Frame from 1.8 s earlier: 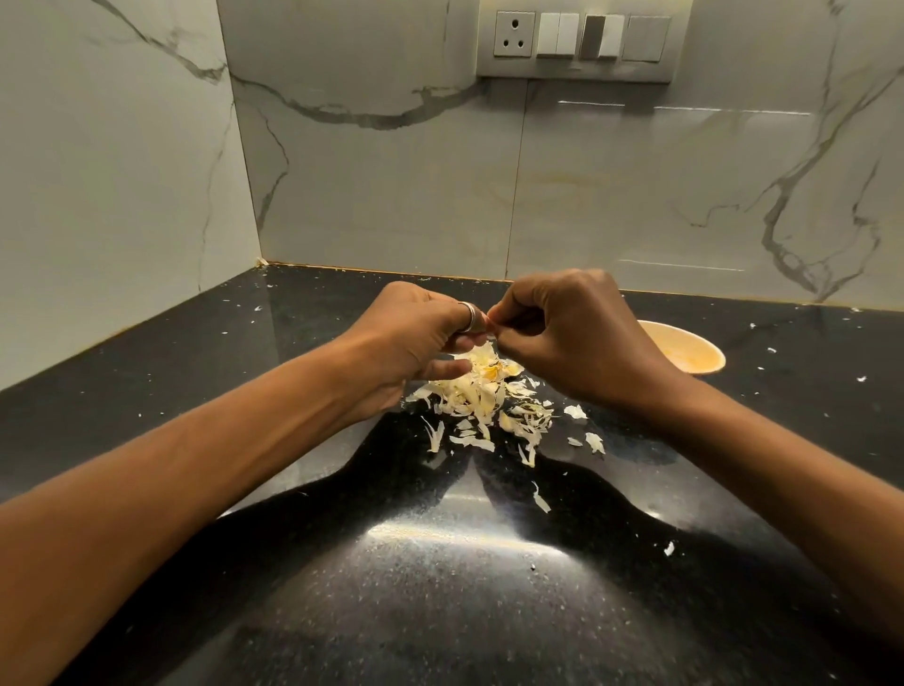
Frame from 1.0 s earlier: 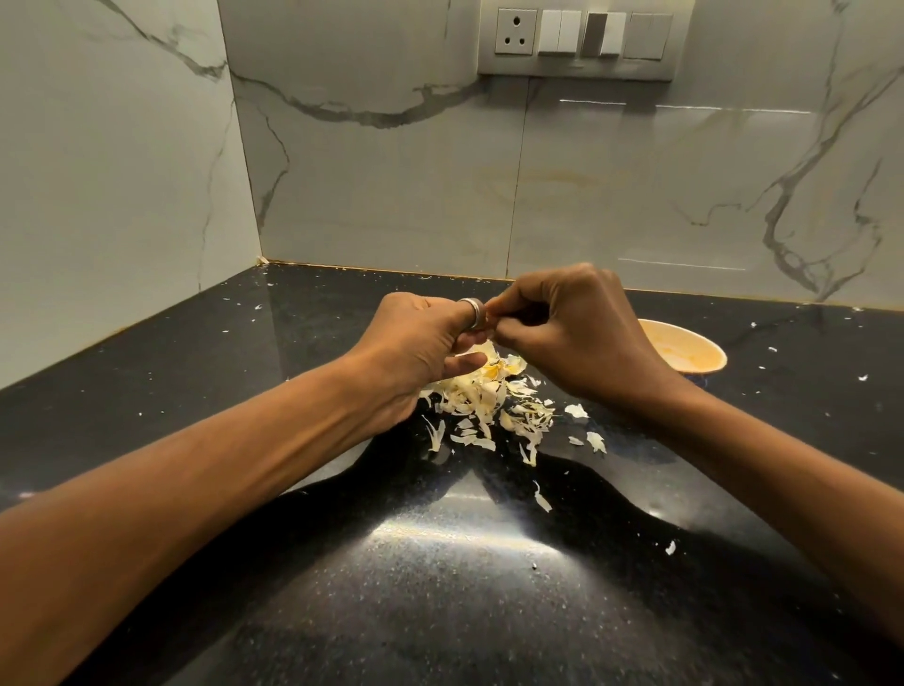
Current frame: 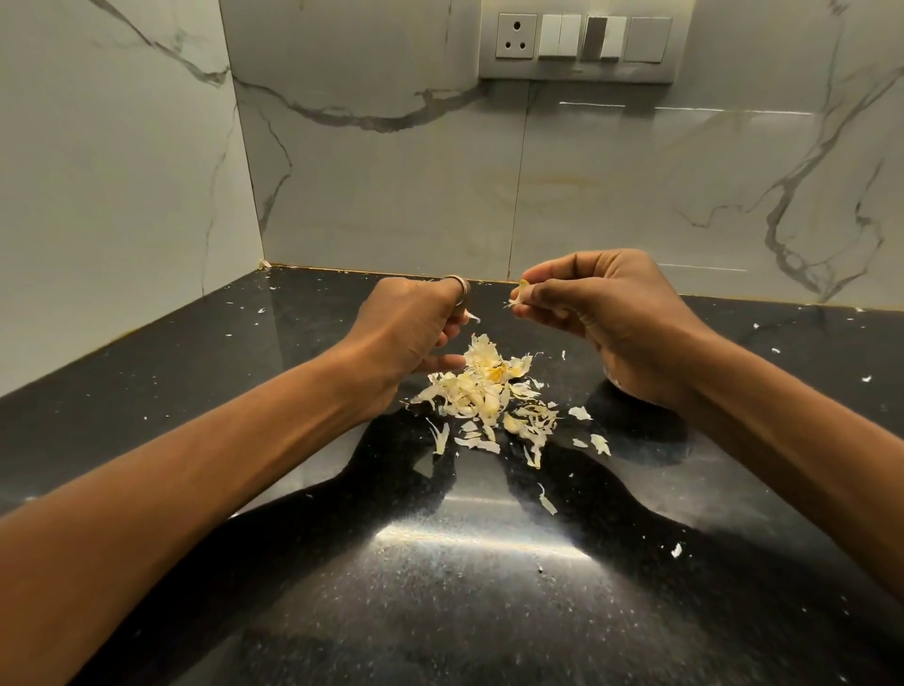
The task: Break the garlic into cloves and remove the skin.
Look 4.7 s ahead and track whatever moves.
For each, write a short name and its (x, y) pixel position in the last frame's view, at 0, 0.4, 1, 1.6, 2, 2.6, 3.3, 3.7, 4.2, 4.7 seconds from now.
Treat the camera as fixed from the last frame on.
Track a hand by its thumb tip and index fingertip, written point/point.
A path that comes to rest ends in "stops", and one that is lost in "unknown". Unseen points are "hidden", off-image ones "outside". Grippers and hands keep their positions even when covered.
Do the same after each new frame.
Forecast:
small garlic clove: (520, 293) (507, 298) (492, 307) (495, 309) (497, 316) (505, 314) (506, 329) (509, 329) (512, 337) (516, 325)
left hand: (461, 285)/(471, 313) (506, 298)/(505, 317) (487, 309)/(493, 320) (478, 298)/(486, 313) (477, 301)/(486, 317) (480, 305)/(487, 312) (475, 299)/(477, 309) (473, 300)/(482, 294) (491, 320)/(494, 324) (503, 321)/(501, 327)
right hand: (529, 298)/(526, 290) (518, 305)/(503, 289) (500, 312)/(496, 298) (513, 316)/(506, 300) (510, 310)/(500, 304) (505, 328)/(497, 315) (505, 344)/(503, 336) (508, 343)/(507, 337) (515, 353)/(512, 347) (511, 341)/(515, 335)

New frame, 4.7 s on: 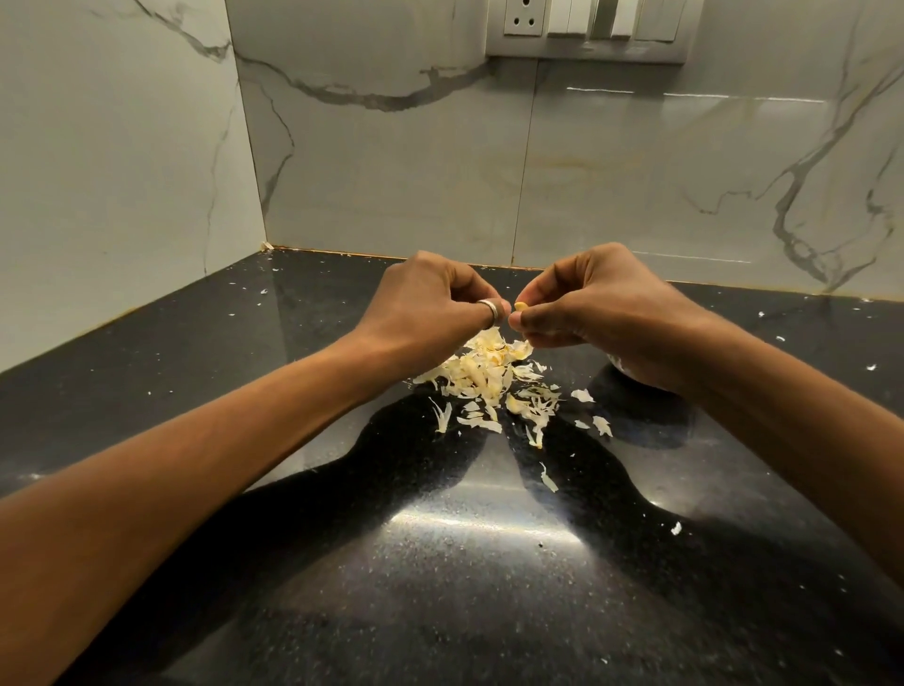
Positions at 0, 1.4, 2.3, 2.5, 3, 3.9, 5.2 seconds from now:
small garlic clove: (520, 307) (507, 301) (516, 286) (512, 291) (505, 308) (510, 281) (500, 306)
left hand: (507, 302)/(505, 308) (493, 294)/(495, 310) (490, 300)/(501, 295) (507, 289)/(508, 289) (506, 295)/(501, 303) (486, 289)/(487, 323) (487, 305)/(491, 317)
right hand: (514, 322)/(519, 317) (507, 317)/(505, 307) (521, 306)/(513, 291) (518, 313)/(511, 301) (510, 317)/(503, 312) (516, 295)/(505, 279) (516, 313)/(497, 304)

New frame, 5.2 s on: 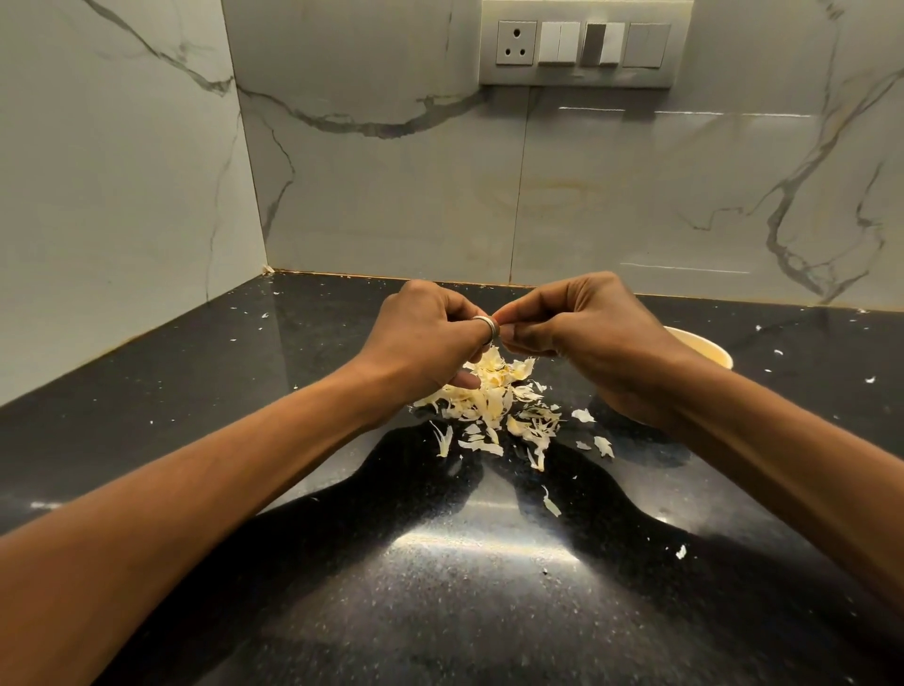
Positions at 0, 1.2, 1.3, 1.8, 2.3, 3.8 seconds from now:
small garlic clove: (499, 328) (495, 315) (496, 312) (524, 300) (514, 307) (501, 312)
left hand: (486, 327)/(491, 339) (485, 303)/(491, 323) (486, 301)/(491, 322) (483, 296)/(490, 318) (476, 311)/(492, 311) (498, 312)/(498, 311)
right hand: (515, 334)/(496, 327) (506, 323)/(493, 320) (504, 319)/(492, 315) (528, 298)/(518, 305) (519, 305)/(506, 311) (509, 325)/(493, 320)

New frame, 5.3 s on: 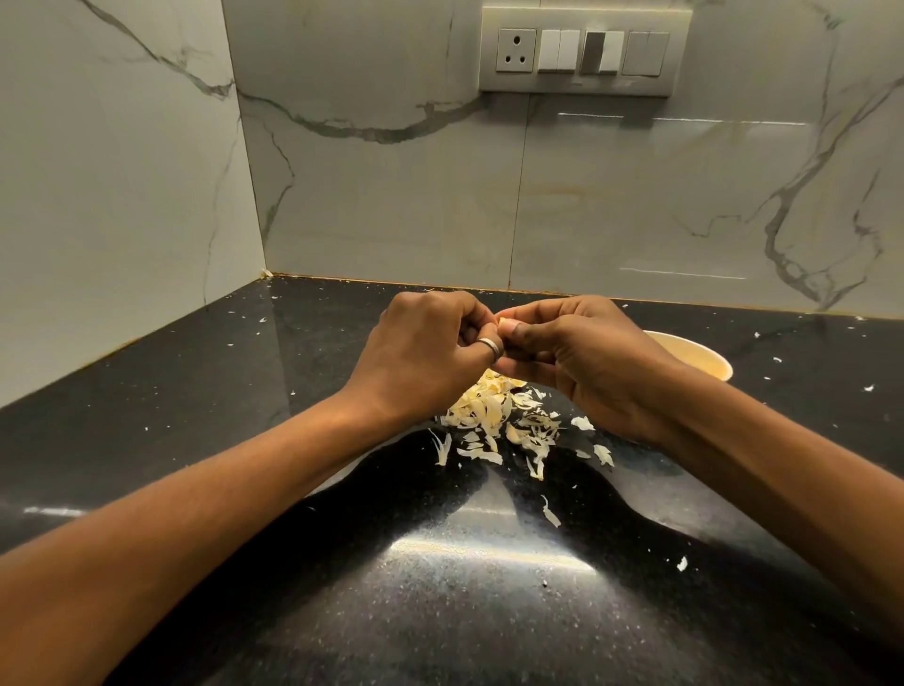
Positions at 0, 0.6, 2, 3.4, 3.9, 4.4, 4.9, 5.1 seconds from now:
small garlic clove: (500, 324) (500, 324) (542, 292) hidden hidden hidden hidden hidden
left hand: (499, 323)/(495, 328) (497, 323)/(493, 333) (506, 351)/(490, 340) (459, 333)/(471, 337) (450, 341)/(473, 347) (453, 338)/(475, 346) (453, 343)/(481, 347) (458, 342)/(483, 346)
right hand: (505, 333)/(489, 332) (508, 333)/(498, 325) (543, 297)/(540, 303) (486, 408)/(463, 402) (500, 406)/(475, 384) (518, 382)/(491, 371) (513, 388)/(496, 383) (517, 396)/(498, 385)

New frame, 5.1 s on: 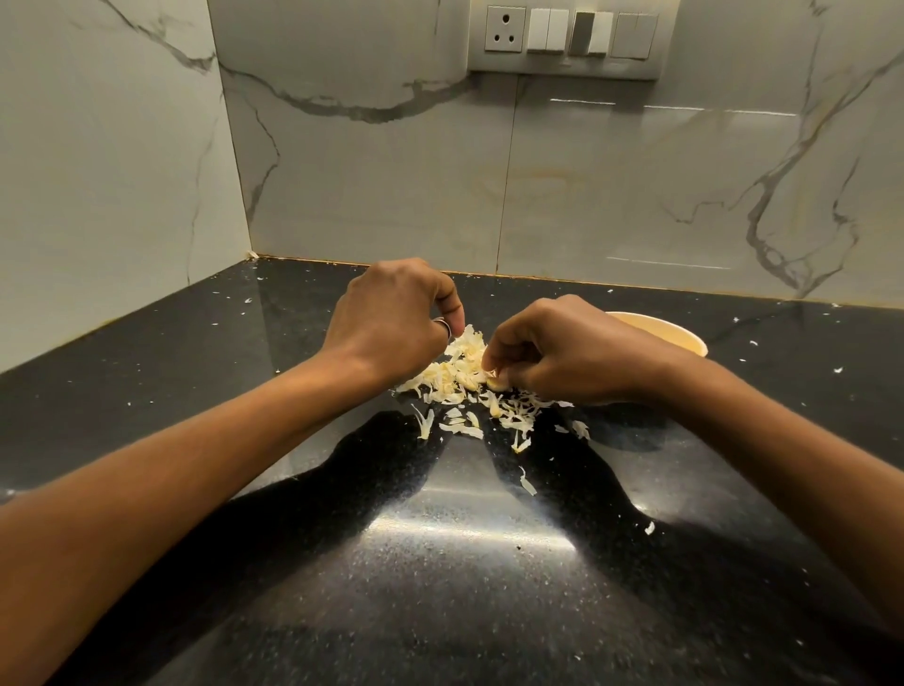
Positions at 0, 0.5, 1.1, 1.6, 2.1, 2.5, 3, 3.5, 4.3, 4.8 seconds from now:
slender garlic clove: (496, 380) (500, 359) (496, 330) (490, 337) (496, 319) (494, 331) (490, 331) stops
left hand: (442, 322)/(466, 325) (440, 317)/(458, 323) (505, 319)/(490, 331) (487, 327)/(488, 324) (486, 317)/(489, 317) (495, 318)/(487, 326) (478, 316)/(483, 340) (474, 328)/(490, 337) (491, 343)/(489, 341) (491, 336)/(474, 350)
right hand: (499, 375)/(481, 364) (498, 363)/(482, 345) (487, 346)/(491, 329) (490, 345)/(490, 329) (496, 328)/(493, 324) (504, 341)/(490, 339) (498, 342)/(485, 331) (496, 345)/(492, 343) (496, 333)/(485, 349) (487, 336)/(508, 355)

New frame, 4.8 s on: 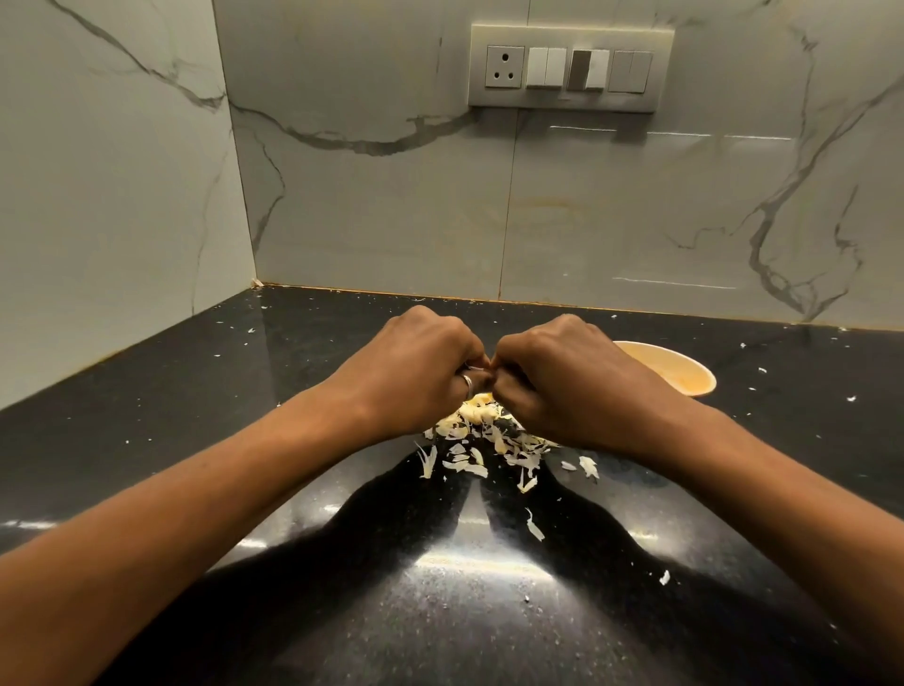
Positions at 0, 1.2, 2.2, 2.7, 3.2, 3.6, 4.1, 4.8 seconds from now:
slender garlic clove: (492, 369) (501, 364) (497, 346) (490, 353) (494, 346) (504, 339) (497, 339) (495, 344)
left hand: (495, 369)/(478, 383) (490, 359)/(491, 373) (489, 339)/(493, 345) (484, 355)/(496, 346) (493, 364)/(492, 353) (491, 366)/(491, 358) (489, 342)/(488, 344) (482, 336)/(489, 348)
right hand: (491, 369)/(512, 388) (497, 358)/(508, 397) (504, 347)/(495, 375) (498, 356)/(494, 356) (499, 350)/(491, 345) (516, 334)/(506, 335) (502, 354)/(489, 336) (501, 359)/(488, 349)

